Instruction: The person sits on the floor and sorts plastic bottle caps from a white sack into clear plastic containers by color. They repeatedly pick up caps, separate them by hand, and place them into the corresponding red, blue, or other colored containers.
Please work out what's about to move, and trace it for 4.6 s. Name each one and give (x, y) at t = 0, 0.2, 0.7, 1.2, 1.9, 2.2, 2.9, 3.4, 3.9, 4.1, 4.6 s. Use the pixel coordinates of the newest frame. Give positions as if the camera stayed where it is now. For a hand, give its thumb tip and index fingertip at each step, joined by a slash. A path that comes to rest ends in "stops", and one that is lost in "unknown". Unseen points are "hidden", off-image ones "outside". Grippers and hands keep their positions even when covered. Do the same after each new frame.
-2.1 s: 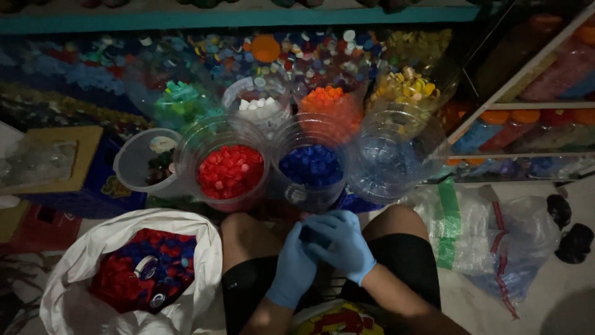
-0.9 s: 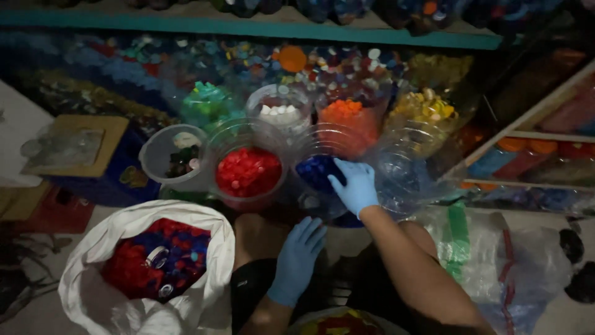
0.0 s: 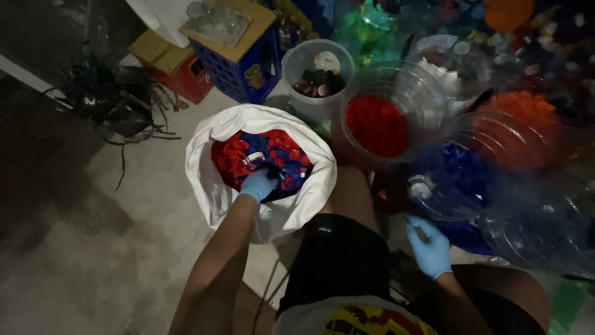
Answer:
first handful of mixed bottle caps: hidden hidden hidden (268, 177) (261, 175) (267, 169) (460, 259) (470, 218) (460, 206) (457, 205) (460, 212)
small dark hand tool: (420, 233) (416, 230) (411, 226) (417, 229) hidden hidden hidden (541, 220) (536, 170) hidden hidden
left hand: (279, 178)/(270, 169) (293, 176)/(277, 148) (302, 191)/(296, 181) (277, 172)/(271, 161) (252, 158)/(255, 162) (256, 155)/(263, 158) (481, 226)/(481, 245) (469, 236)/(483, 200) (463, 193)/(470, 185) (457, 186)/(473, 189) (461, 225)/(466, 192)
right hand: (407, 229)/(407, 221) (404, 225)/(404, 220) (400, 226)/(400, 219) (403, 225)/(405, 221) (401, 235)/(402, 230) (399, 239)/(398, 232) (476, 261)/(484, 253) (516, 213)/(537, 194) (508, 168)/(532, 152) (510, 170)/(537, 154) (499, 209)/(494, 194)

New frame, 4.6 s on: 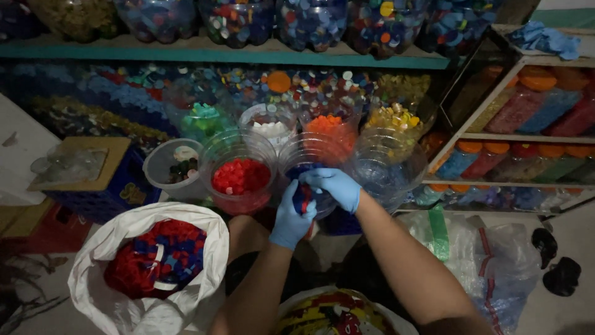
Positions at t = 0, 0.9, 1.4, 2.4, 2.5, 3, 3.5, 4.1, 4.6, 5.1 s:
first handful of mixed bottle caps: (302, 198) (238, 200) (258, 200) (284, 203) (287, 203) (301, 212) (302, 211) (296, 210) (296, 217) (280, 218)
small dark hand tool: hidden hidden hidden (328, 167) (326, 171) (301, 189) (306, 176) (322, 158) (313, 207) (300, 190)
left hand: (310, 206)/(295, 184) (222, 188)/(235, 183) (240, 184)/(253, 181) (280, 191)/(279, 184) (290, 195)/(279, 183) (315, 214)/(303, 197) (285, 193)/(299, 194) (282, 194)/(297, 191) (294, 195)/(300, 197) (269, 201)/(278, 196)
right hand: (309, 181)/(305, 175) (241, 165)/(247, 158) (258, 196)/(261, 184) (315, 172)/(318, 160) (314, 174)/(316, 163) (294, 197)/(294, 186) (300, 184)/(300, 176) (314, 162)/(312, 153) (306, 213)/(300, 200) (291, 196)/(288, 184)

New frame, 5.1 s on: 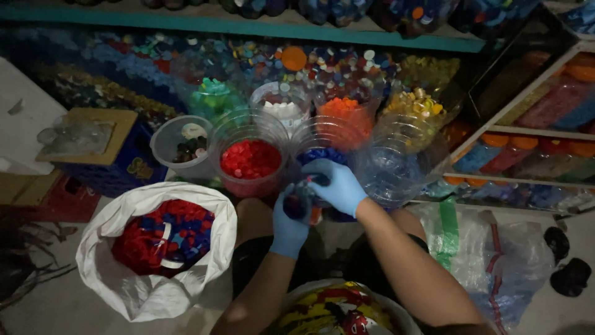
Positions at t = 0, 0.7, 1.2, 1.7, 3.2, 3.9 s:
first handful of mixed bottle caps: (295, 206) (276, 203) (291, 203) (305, 205) (294, 207) (295, 207)
small dark hand tool: (319, 180) (312, 192) (308, 201) (337, 176) (314, 209) hidden
left hand: (284, 188)/(294, 183) (255, 194)/(267, 184) (277, 190)/(287, 182) (294, 192)/(304, 184) (283, 190)/(293, 180) (283, 195)/(294, 185)
right hand: (309, 186)/(307, 172) (269, 158)/(267, 147) (300, 209)/(297, 191) (324, 179)/(328, 166) (306, 218)/(301, 196) (334, 164)/(340, 144)

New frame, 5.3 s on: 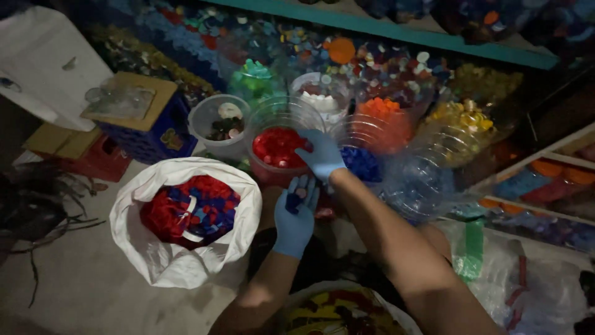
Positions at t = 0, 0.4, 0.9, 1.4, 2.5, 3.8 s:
first handful of mixed bottle caps: (296, 199) (293, 198) (320, 209) (330, 214) hidden (324, 211)
left hand: (289, 185)/(296, 177) (291, 181)/(294, 173) (312, 186)/(323, 186) (327, 190)/(340, 190) (328, 189)/(344, 189) (309, 184)/(326, 185)
right hand: (298, 151)/(301, 136) (292, 161)/(291, 143) (321, 215)/(317, 197) (344, 205)/(347, 190) (331, 231)/(325, 209) (326, 221)/(322, 203)

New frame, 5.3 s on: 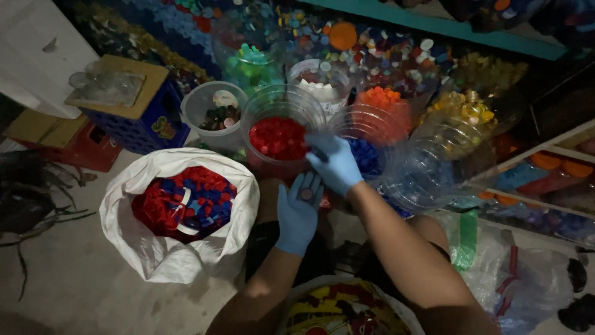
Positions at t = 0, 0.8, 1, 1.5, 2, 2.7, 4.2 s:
small dark hand tool: (318, 154) (342, 207) (342, 211) (345, 201) (322, 145) hidden hidden
red bottle cap: hidden (330, 200) (327, 204) (331, 195) (311, 139) hidden hidden
left hand: (279, 180)/(301, 173) (315, 184)/(326, 182) (309, 182)/(325, 183) (321, 180)/(333, 181) (308, 186)/(318, 192) (290, 177)/(311, 169) (315, 182)/(324, 178)
right hand: (309, 157)/(306, 141) (329, 211)/(323, 191) (325, 210)/(323, 197) (332, 201)/(334, 190) (308, 147)/(309, 130) (310, 197)/(307, 182) (337, 72)/(340, 64)

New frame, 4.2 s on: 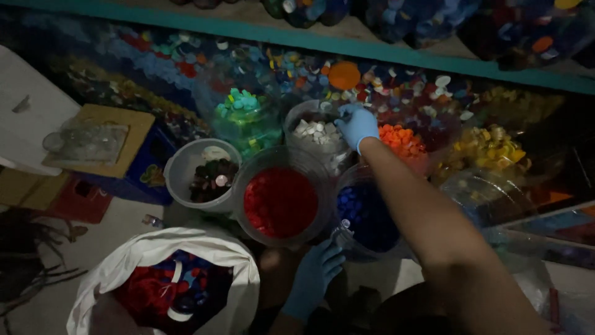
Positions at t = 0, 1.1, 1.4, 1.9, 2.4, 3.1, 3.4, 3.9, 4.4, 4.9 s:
second handful of mixed bottle caps: hidden hidden hidden hidden (192, 276) (182, 292) (195, 300) (363, 325) outside (344, 326)
small dark hand tool: hidden (371, 290) (364, 288) (357, 281) (362, 288) (377, 300) (385, 307) (403, 323) outside (404, 287)
red bottle cap: hidden hidden hidden hidden hidden hidden hidden hidden (395, 322) (386, 274)
left hand: (321, 251)/(331, 243) (190, 284)/(186, 281) (219, 287)/(195, 272) (225, 272)/(214, 256) (196, 270)/(191, 264) (170, 282)/(165, 282) (183, 284)/(190, 288) (363, 306)/(363, 304) (377, 318)/(374, 317) (337, 305)/(336, 305)
right hand: (340, 124)/(343, 114) (362, 290)/(353, 283) (354, 288)/(348, 284) (349, 285)/(343, 282) (351, 289)/(346, 285) (354, 295)/(351, 288) (353, 293)/(353, 283) (384, 328)/(379, 309) outside/(392, 308) (382, 288)/(387, 265)

